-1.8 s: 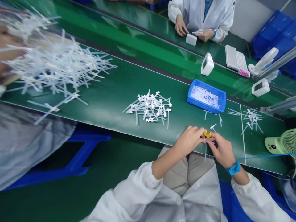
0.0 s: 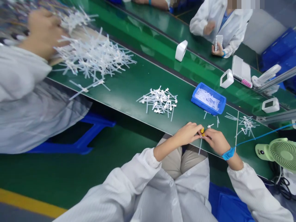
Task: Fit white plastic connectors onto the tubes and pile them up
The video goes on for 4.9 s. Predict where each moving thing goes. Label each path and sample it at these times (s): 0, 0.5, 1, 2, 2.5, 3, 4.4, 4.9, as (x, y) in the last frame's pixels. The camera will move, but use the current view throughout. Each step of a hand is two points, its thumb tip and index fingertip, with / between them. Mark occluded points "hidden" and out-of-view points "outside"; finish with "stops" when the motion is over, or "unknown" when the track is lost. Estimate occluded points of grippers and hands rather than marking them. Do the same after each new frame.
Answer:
white connector with translucent tubes: (202, 136) (198, 124) stops
white connector with translucent tubes: (210, 126) (210, 126) (209, 127) (209, 137) stops
left hand: (201, 137)/(201, 135) (196, 123)/(198, 118) (208, 131)/(210, 125) (206, 139)/(208, 134) (206, 139)/(208, 135) stops
right hand: (203, 136)/(203, 141) (217, 122)/(221, 126) (223, 127)/(222, 129) (212, 139)/(212, 139) (211, 139)/(212, 140) (211, 138)/(212, 139) (211, 139)/(208, 140) (210, 139)/(208, 141)

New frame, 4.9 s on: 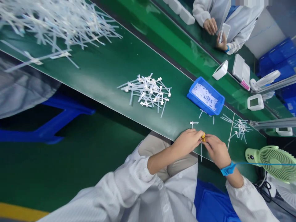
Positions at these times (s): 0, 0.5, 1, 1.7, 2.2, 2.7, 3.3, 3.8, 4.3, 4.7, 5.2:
white connector with translucent tubes: (192, 123) (192, 123) (192, 123) (192, 123) (192, 123) (192, 123) (192, 123) (192, 123) (194, 131) (195, 138) (199, 138)
white connector with translucent tubes: (202, 139) (201, 140) (202, 140) (203, 140) (205, 140) (203, 138) (196, 134) (187, 122) (189, 132) hidden hidden
left hand: (199, 140)/(201, 139) (198, 140)/(200, 140) (200, 140)/(202, 138) (202, 140)/(201, 139) (206, 141)/(204, 140) (204, 138)/(200, 140) (195, 134)/(193, 133) (189, 125)/(191, 117) (196, 130)/(196, 130) (195, 137)/(201, 130) (199, 139)/(203, 131)
right hand: (204, 142)/(201, 144) (204, 142)/(201, 142) (205, 143)/(202, 142) (204, 142)/(202, 138) (205, 141)/(202, 138) (203, 141)/(199, 140) (204, 140)/(199, 137) (202, 141)/(197, 138) (202, 141)/(201, 135) (198, 140)/(197, 136) (202, 139)/(199, 138)

